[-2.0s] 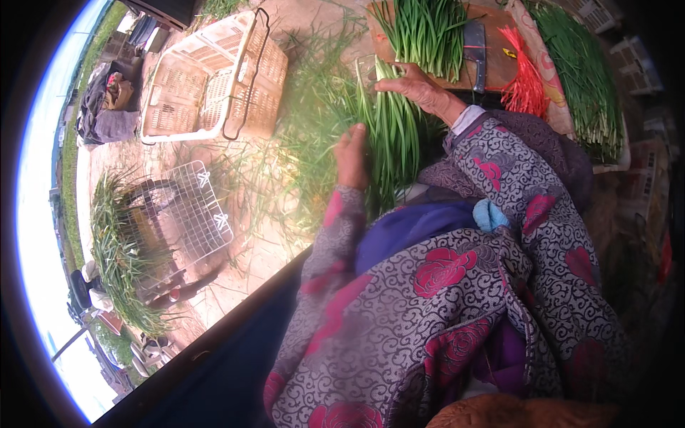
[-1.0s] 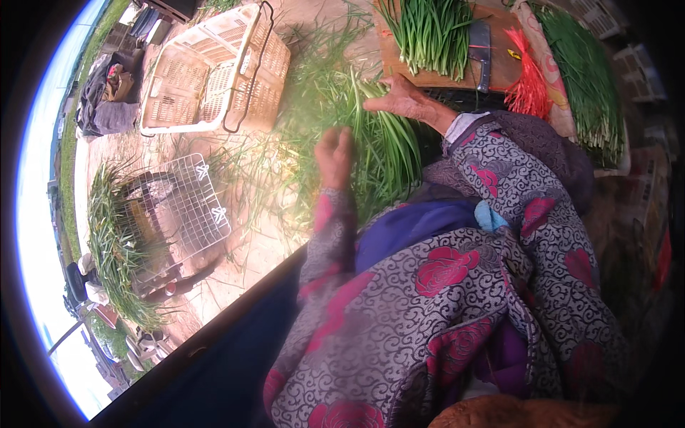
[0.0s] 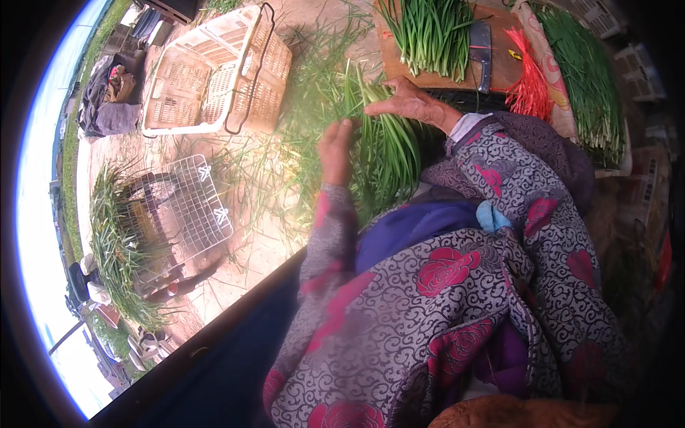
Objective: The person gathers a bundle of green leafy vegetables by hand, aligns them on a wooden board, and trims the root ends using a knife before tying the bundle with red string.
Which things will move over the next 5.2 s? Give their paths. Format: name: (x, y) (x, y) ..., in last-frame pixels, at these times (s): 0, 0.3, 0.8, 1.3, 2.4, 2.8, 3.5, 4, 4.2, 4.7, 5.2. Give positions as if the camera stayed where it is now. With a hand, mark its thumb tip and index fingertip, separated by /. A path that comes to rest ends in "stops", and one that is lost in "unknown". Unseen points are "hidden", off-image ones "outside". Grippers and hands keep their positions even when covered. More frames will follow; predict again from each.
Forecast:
bunch of green chives: (394, 137) (399, 139) (402, 142) (392, 131) (401, 128) (420, 140) (430, 143) (428, 146) (434, 144) (365, 63) (325, 74)
left hand: (343, 120)/(351, 119) (290, 131)/(297, 128) (352, 137)/(352, 134) (366, 135)/(366, 134) (349, 107)/(350, 99) (375, 107)/(376, 105) (416, 39)/(425, 32) (450, 47)/(450, 41) (458, 46)/(458, 44) (279, 149)/(271, 152) (386, 166)/(420, 140)
right hand: (375, 117)/(373, 100) (376, 123)/(377, 108) (383, 118)/(380, 108) (370, 100)/(372, 82) (391, 80)/(388, 75) (416, 104)/(411, 90) (428, 119)/(428, 114) (423, 121)/(425, 117) (423, 114)/(424, 109) (385, 9)/(381, 8) (332, 20)/(333, 19)

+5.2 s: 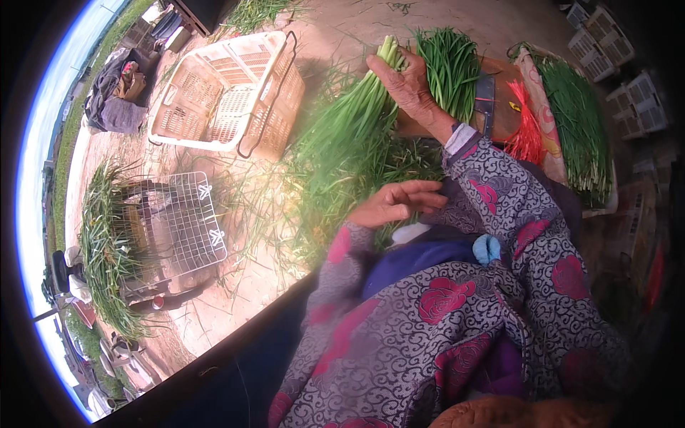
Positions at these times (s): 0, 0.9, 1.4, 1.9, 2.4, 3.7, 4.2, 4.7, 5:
bunch of green chives: (353, 116) (304, 114) (315, 113) (346, 121) (358, 116) (379, 36) (442, 53) hidden hidden
left hand: (400, 207)/(429, 185) (363, 118)/(355, 107) (369, 127)/(367, 117) (388, 166)/(386, 152) (399, 177)/(398, 160) (409, 77)/(404, 74) (439, 92)/(426, 79) (454, 99)/(427, 78) (440, 89)/(421, 89)
right hand: (368, 66)/(367, 64) (425, 117)/(406, 114) (404, 134)/(392, 134) (410, 74)/(405, 67) (383, 61)/(383, 53) (483, 136)/(478, 132) (436, 82)/(432, 77) (436, 76)/(432, 74) (436, 75)/(432, 73)

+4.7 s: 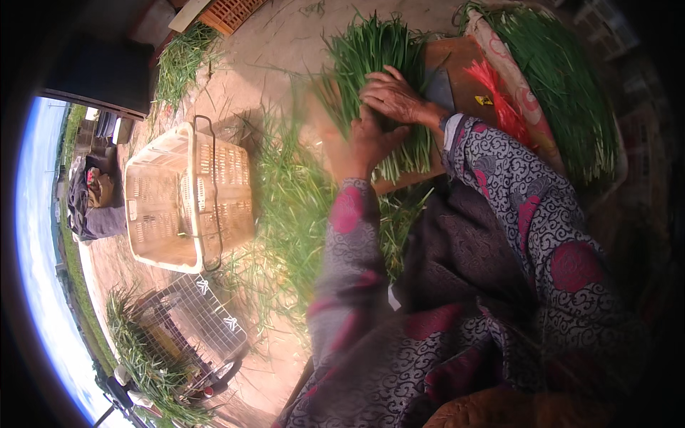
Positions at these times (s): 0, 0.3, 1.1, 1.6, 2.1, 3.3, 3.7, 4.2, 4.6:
large bundle of green chives: (381, 91) (384, 97) (390, 96) (393, 95) (391, 90) (403, 94) (398, 90) (399, 89) (404, 91)
left hand: (399, 128)/(358, 109) (375, 129)/(356, 127) (404, 115)/(363, 92) (405, 119)/(368, 91) (401, 119)/(360, 96) (394, 146)/(370, 90) (394, 152)/(352, 102) (401, 147)/(354, 102) (403, 145)/(357, 100)
right hand: (368, 102)/(363, 98) (368, 101)/(363, 96) (404, 225)/(412, 216) (403, 224)/(406, 218) (383, 171)/(382, 167) (399, 172)/(395, 165) (412, 112)/(413, 114) (406, 61)/(410, 68) (420, 53)/(423, 58)

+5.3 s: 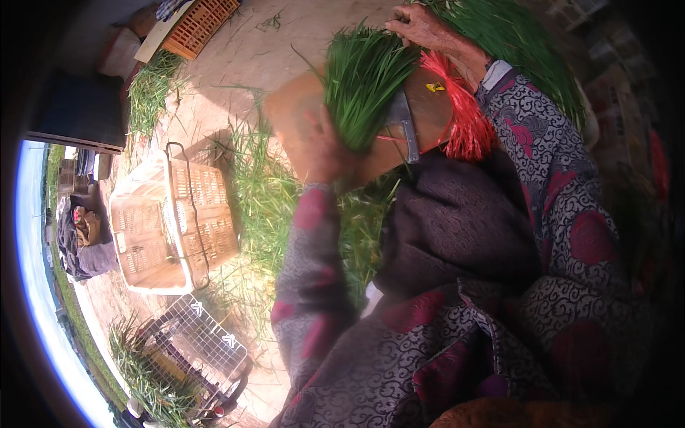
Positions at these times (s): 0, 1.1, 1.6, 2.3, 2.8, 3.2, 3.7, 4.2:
large bundle of green chives: (361, 96) (355, 96) (354, 92) (352, 94) (353, 92) (363, 84) (348, 84) (366, 84)
piece of red string: (386, 138) (367, 140) (310, 130) (315, 124) (314, 124) (328, 116) hidden hidden
left hand: (366, 155)/(316, 106) (361, 145)/(315, 114) (360, 148)/(328, 115) (363, 149)/(325, 117) (362, 149)/(324, 118) (360, 149)/(322, 118) (341, 159)/(322, 145) (360, 159)/(329, 126)
right hand: (384, 29)/(391, 31) (380, 146)/(374, 144) (350, 152)/(355, 148) (298, 120)/(304, 108) (301, 119)/(307, 110) (301, 123)/(306, 121) (285, 143)/(292, 137) (312, 123)/(311, 124)

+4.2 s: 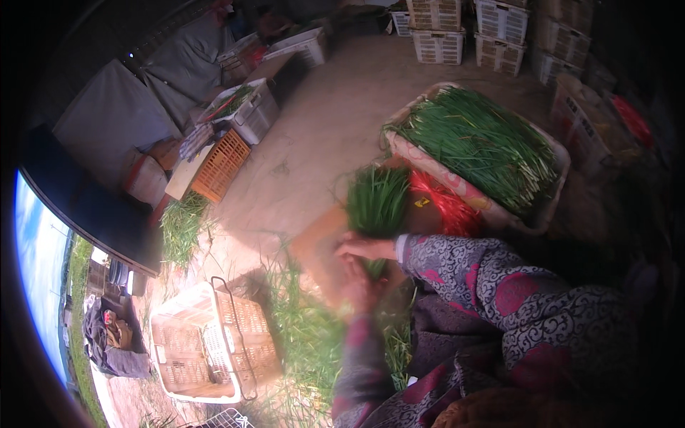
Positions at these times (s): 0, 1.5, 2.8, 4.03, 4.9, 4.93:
large bundle of green chives: (377, 214) (373, 225) (375, 225) (377, 224) (374, 229) (374, 229)
piece of red string: hidden (358, 266) (362, 266) (371, 258) (370, 265) (372, 265)
right hand: (341, 254)/(340, 255) (374, 268)/(374, 266) (376, 278)/(380, 271) (370, 266)/(372, 261) (378, 263)/(382, 266) (378, 264)/(383, 267)

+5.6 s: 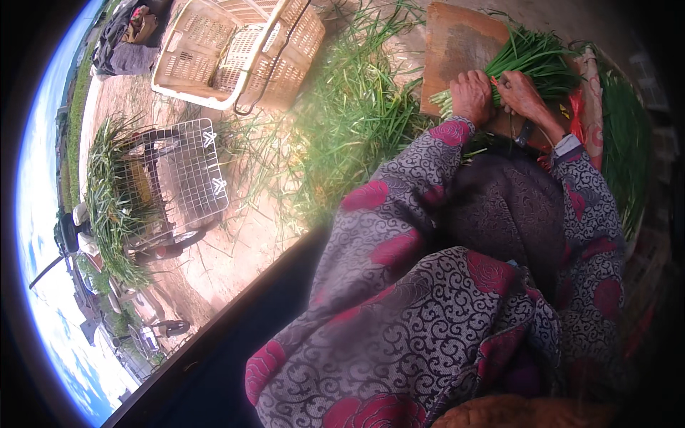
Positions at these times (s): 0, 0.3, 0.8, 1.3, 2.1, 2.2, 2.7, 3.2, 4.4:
large bundle of green chives: (516, 71) (511, 70) (515, 71) (500, 58) (518, 61) (502, 47) (525, 79) (519, 77) (521, 84)
piece of red string: (495, 82) (496, 90) (499, 90) (509, 92) (491, 82) (471, 68) (490, 87) (486, 92) (488, 126)
left hand: (489, 105)/(478, 83) (488, 100)/(471, 76) (487, 94)/(473, 71) (490, 76)/(471, 50) (488, 84)/(478, 62) (464, 83)/(453, 60) (482, 124)/(465, 74) (484, 115)/(469, 80) (484, 125)/(475, 72)
right hand: (499, 85)/(503, 92) (508, 102)/(509, 104) (509, 120)/(508, 115) (503, 74)/(496, 72) (495, 101)/(497, 98) (481, 74)/(481, 79) (489, 68)/(488, 77) (485, 87)/(488, 94) (564, 70)/(565, 72)

